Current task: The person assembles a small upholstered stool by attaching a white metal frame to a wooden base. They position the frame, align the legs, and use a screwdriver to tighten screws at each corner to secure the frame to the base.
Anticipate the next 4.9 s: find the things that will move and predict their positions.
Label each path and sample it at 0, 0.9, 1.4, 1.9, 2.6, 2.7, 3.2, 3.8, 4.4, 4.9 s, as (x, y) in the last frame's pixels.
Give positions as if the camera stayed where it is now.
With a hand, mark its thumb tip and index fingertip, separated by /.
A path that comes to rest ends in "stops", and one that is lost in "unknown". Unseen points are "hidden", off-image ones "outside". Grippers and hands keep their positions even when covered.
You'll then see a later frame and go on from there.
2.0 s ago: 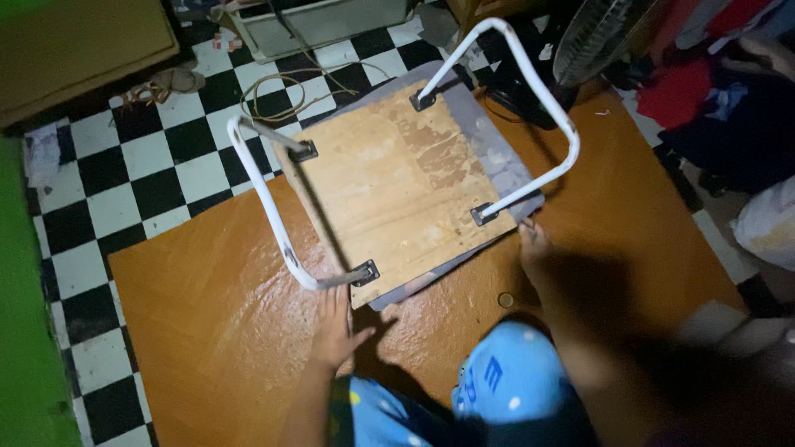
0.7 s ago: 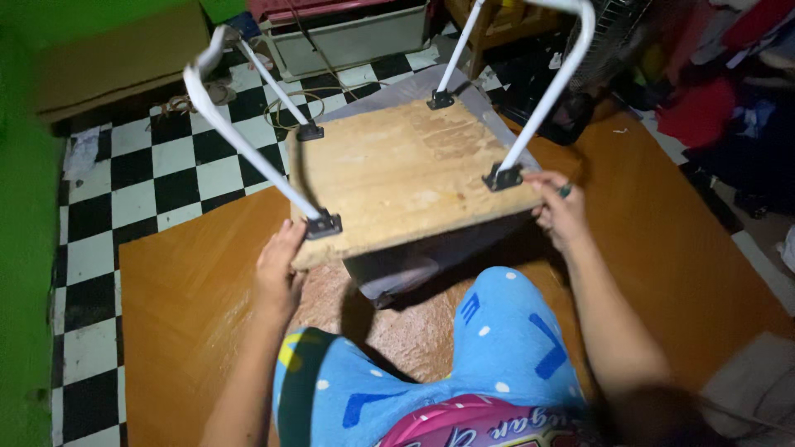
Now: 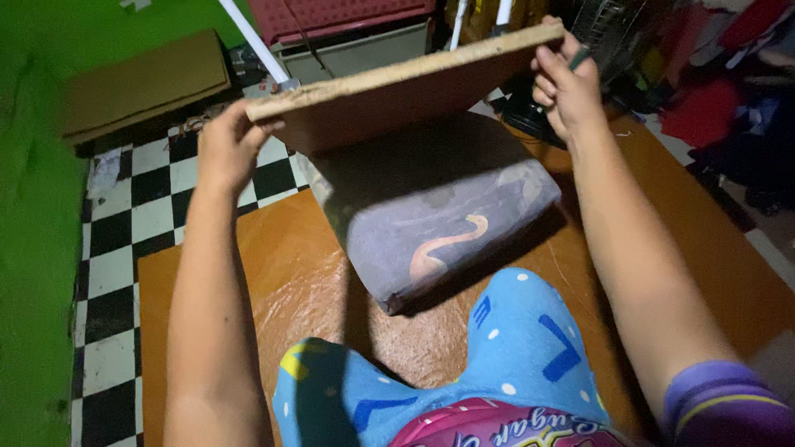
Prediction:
small wooden table with white metal legs: (404, 93) (402, 103) (408, 128) (411, 130) (390, 82) (391, 80) (383, 88) (392, 131) (400, 144) (314, 152)
small green-handled screwdriver: (579, 58) (569, 49) (564, 44) (554, 134) (533, 91) (534, 86) (530, 90) (545, 81) (538, 105) (444, 112)
left hand: (277, 126)/(274, 103) (276, 143)/(278, 120) (267, 112)/(282, 108) (291, 151)/(278, 138) (294, 157)/(306, 176) (293, 148)/(308, 164) (318, 206)/(318, 195) (363, 234)/(360, 223) (374, 242)/(367, 229) (262, 261)/(244, 253)
right hand: (544, 53)/(550, 36) (519, 76)/(528, 58) (543, 29)/(545, 47) (559, 79)/(551, 95) (516, 91)/(521, 111) (515, 84)/(515, 101) (516, 90)/(512, 103) (525, 84)/(530, 99) (522, 112)/(518, 121) (424, 117)/(427, 125)

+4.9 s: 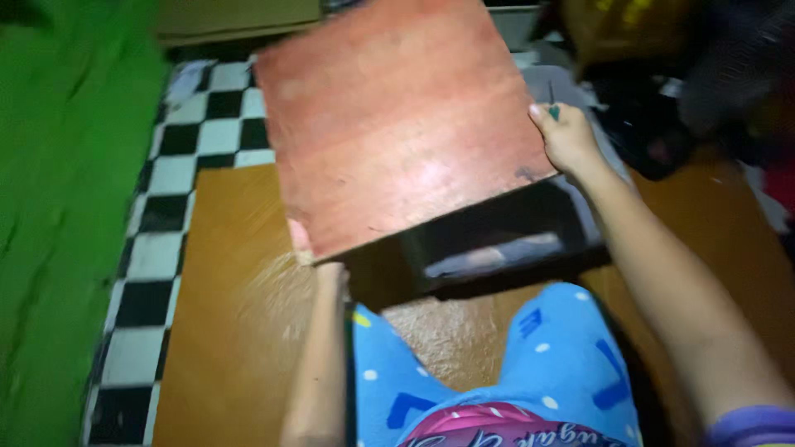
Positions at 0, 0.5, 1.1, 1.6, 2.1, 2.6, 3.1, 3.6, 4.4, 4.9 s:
small wooden table with white metal legs: (397, 122) (214, 199) (254, 236) (261, 236) (251, 238) (252, 238) (252, 238) (258, 234) (219, 204) (183, 178)
small green-handled screwdriver: (553, 109) (333, 153) (354, 189) (355, 190) (348, 191) (318, 254) (389, 197) (364, 187) (320, 169) (313, 160)
left hand: (324, 220)/(308, 208) (186, 314)/(171, 310) (236, 322)/(217, 320) (233, 298)/(186, 286) (295, 237)/(254, 221) (275, 274)/(237, 252) (190, 352)/(169, 346) (246, 345)/(233, 337) (185, 322)/(194, 323) (128, 281)/(142, 284)
right hand: (530, 110)/(528, 120) (320, 158)/(327, 161) (343, 194)/(353, 202) (345, 188)/(347, 177) (336, 191)/(341, 185) (319, 256)/(301, 233) (373, 199)/(371, 194) (365, 229)/(360, 224) (314, 174)/(316, 165) (305, 165)/(310, 158)

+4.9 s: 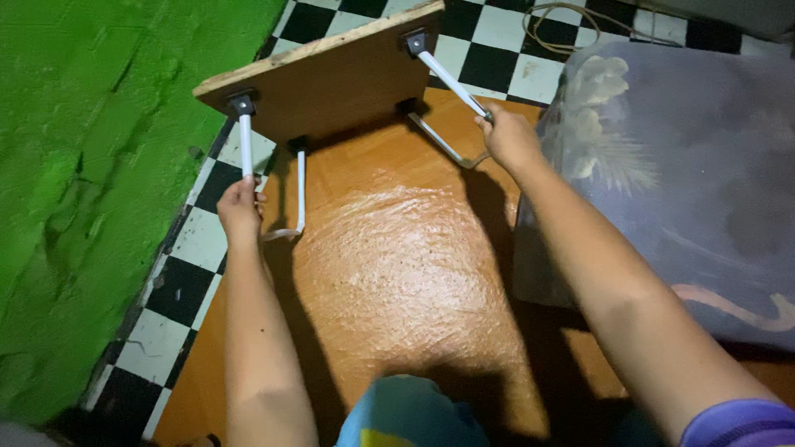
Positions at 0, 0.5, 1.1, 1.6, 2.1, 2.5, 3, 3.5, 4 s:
small wooden table with white metal legs: (333, 81) (335, 74) (329, 77) (329, 80) (347, 102) (368, 126) (403, 164) (394, 164) (370, 189)
small green-handled screwdriver: (488, 115) (501, 123) (507, 148) (505, 164) (522, 193) (550, 199) (623, 203) (698, 207) (688, 232)
left hand: (248, 177)/(259, 183) (259, 196)/(256, 197) (266, 221)/(272, 223) (259, 218)/(260, 217) (275, 239)/(280, 242) (332, 282)/(333, 289) (436, 345)/(439, 324) (408, 337)/(392, 300) (349, 267)/(332, 280)
right hand: (477, 120)/(484, 111) (484, 133)/(494, 118) (489, 152)/(498, 145) (489, 165)/(499, 156) (505, 199)/(525, 178) (543, 219)/(563, 186) (676, 228)/(690, 185) (675, 236)/(682, 210) (691, 254)/(696, 218)

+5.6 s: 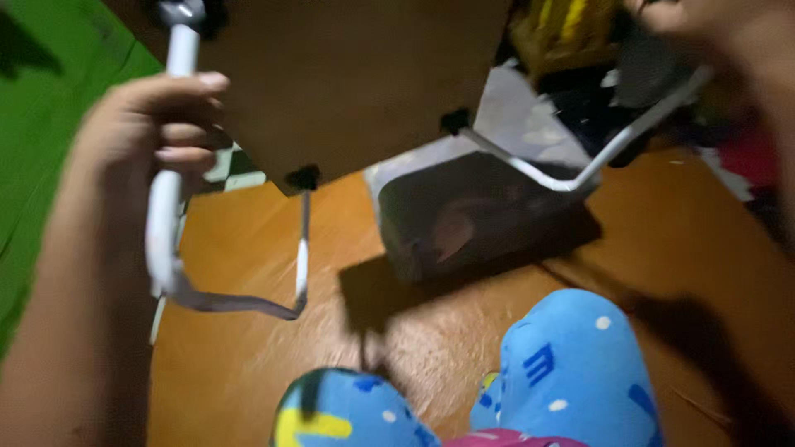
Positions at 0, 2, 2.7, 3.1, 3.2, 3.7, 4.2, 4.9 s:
small wooden table with white metal legs: (342, 56) (458, 42) outside (481, 0) (479, 3) (469, 32) (472, 23) (474, 23)
small green-handled screwdriver: hidden hidden (779, 38) (790, 57) (791, 59) (793, 64) outside (790, 61)
left hand: (211, 83)/(190, 93) (322, 0)/(333, 8) (354, 65)/(360, 87) (359, 85)/(365, 95) (356, 84)/(362, 98) (344, 86)/(353, 100) (345, 92)/(356, 107) (348, 83)/(361, 91)
right hand: (649, 3)/(681, 4) outside outside/(745, 25) (789, 21)/(751, 53) (791, 23)/(754, 56) (790, 38)/(755, 68) outside/(759, 75) outside/(757, 72)

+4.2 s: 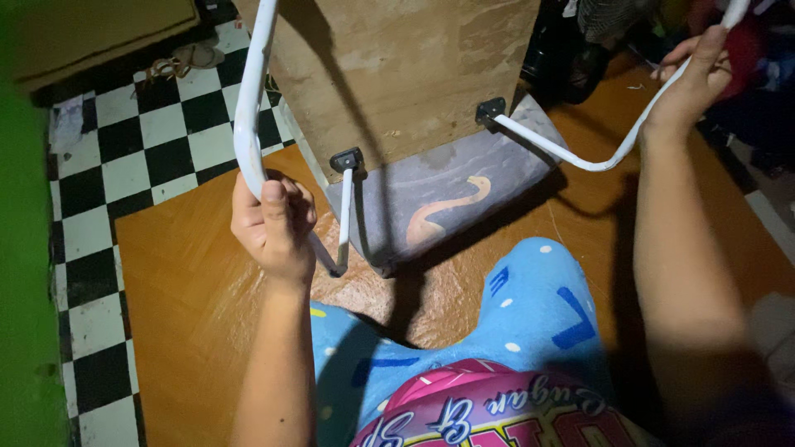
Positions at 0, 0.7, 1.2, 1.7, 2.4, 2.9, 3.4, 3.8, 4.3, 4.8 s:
small wooden table with white metal legs: (397, 40) (399, 39) (395, 58) (399, 61) (411, 35) (403, 9) (399, 21) (412, 26) (410, 21) (414, 6)
small green-handled screwdriver: (715, 65) (706, 59) (700, 55) (705, 45) (696, 43) (674, 19) hidden hidden hidden (677, 39)
left hand: (269, 187)/(285, 187) (270, 171)/(287, 166) (258, 148)/(279, 156) (244, 125)/(268, 135) (262, 110)/(282, 128) (252, 63)/(265, 75) (241, 56)/(255, 69) (246, 73)/(259, 81) (251, 80)/(264, 92) (260, 56)/(271, 69)
right hand: (721, 39)/(679, 68) (720, 32)/(677, 65) (698, 31)/(671, 57) (691, 21)/(669, 48) (678, 12)/(662, 40) outside/(642, 20) (643, 12)/(634, 53) (657, 44)/(646, 68) (637, 49)/(630, 60) (656, 15)/(646, 33)

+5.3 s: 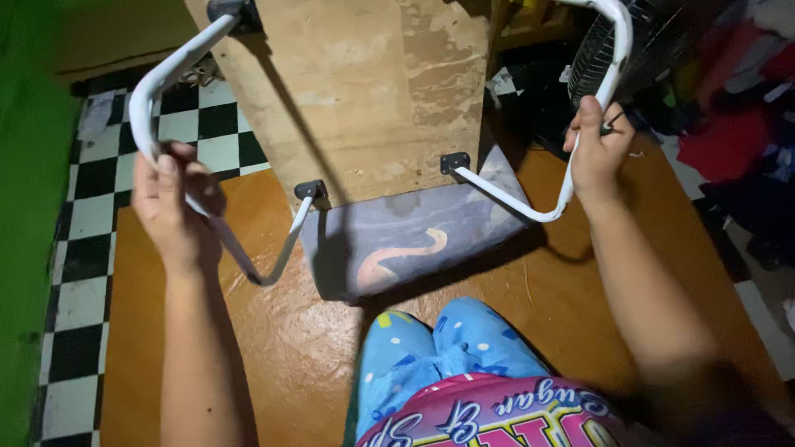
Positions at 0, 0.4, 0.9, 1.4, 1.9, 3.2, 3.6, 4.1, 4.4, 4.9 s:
small wooden table with white metal legs: (358, 84) (358, 85) (372, 145) (386, 168) (390, 176) (384, 174) stops
small green-handled screwdriver: (607, 127) (604, 102) (609, 31) (539, 29) hidden (423, 233) stops
left hand: (171, 165)/(194, 167) (192, 176)/(224, 190) (164, 127)/(201, 149) (214, 105)/(232, 121) (237, 109)/(216, 101) (229, 173)/(220, 138) (410, 266)/(381, 221) (412, 272)/(397, 225) (410, 271)/(389, 219) (350, 286)/(347, 283)
right hand: (589, 99)/(582, 123) (581, 76)/(577, 103) (575, 22)/(571, 52) (518, 29)/(528, 54) (515, 34)/(523, 22) (404, 248)/(407, 208) (403, 245)/(405, 204) (401, 246)/(403, 206) (406, 240)/(405, 204) (405, 234)/(404, 203)

